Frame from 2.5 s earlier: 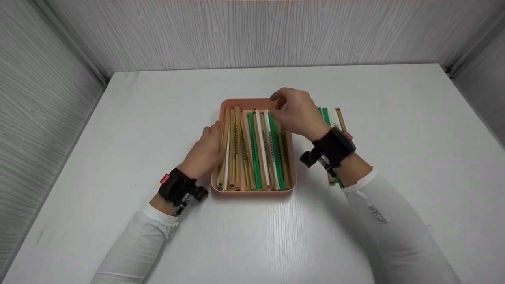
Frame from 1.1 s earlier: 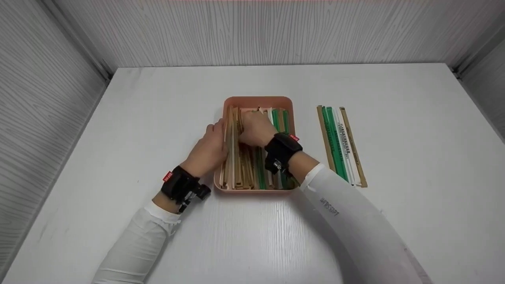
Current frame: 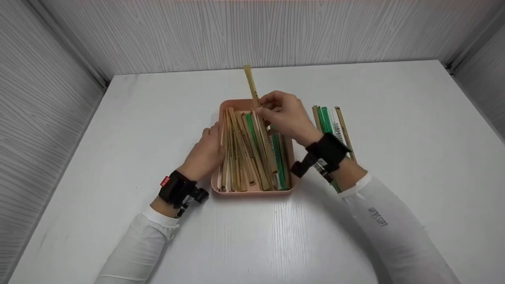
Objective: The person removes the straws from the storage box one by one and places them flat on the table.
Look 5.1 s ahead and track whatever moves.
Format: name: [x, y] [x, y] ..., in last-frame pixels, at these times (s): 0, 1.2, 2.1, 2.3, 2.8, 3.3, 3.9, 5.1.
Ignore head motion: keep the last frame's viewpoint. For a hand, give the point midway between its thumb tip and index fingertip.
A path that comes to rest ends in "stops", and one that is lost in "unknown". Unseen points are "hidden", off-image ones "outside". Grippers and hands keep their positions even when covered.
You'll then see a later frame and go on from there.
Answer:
brown paper-wrapped straw: [261, 120] [361, 139] [352, 147] stops
right hand: [256, 104] [353, 121] [344, 128] [345, 129] [345, 128] [321, 111] [246, 112] [236, 131]

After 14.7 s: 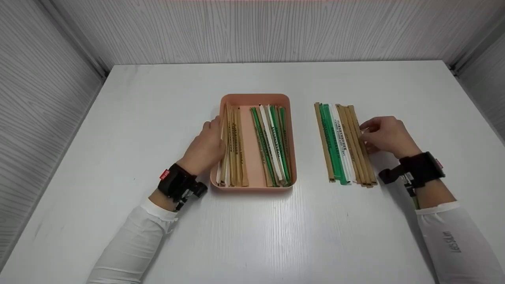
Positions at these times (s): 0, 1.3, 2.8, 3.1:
right hand: [355, 129] [241, 116] [243, 127] unknown

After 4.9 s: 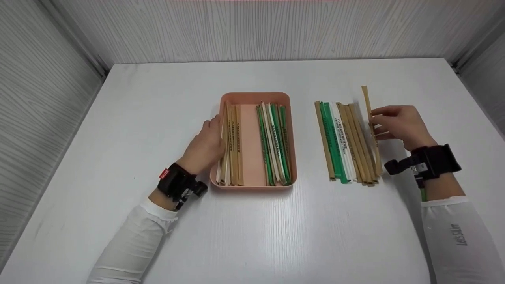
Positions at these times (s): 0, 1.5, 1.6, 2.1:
brown paper-wrapped straw: [372, 132] [368, 143] [367, 143] hidden
right hand: [367, 112] [358, 126] [358, 125] unknown

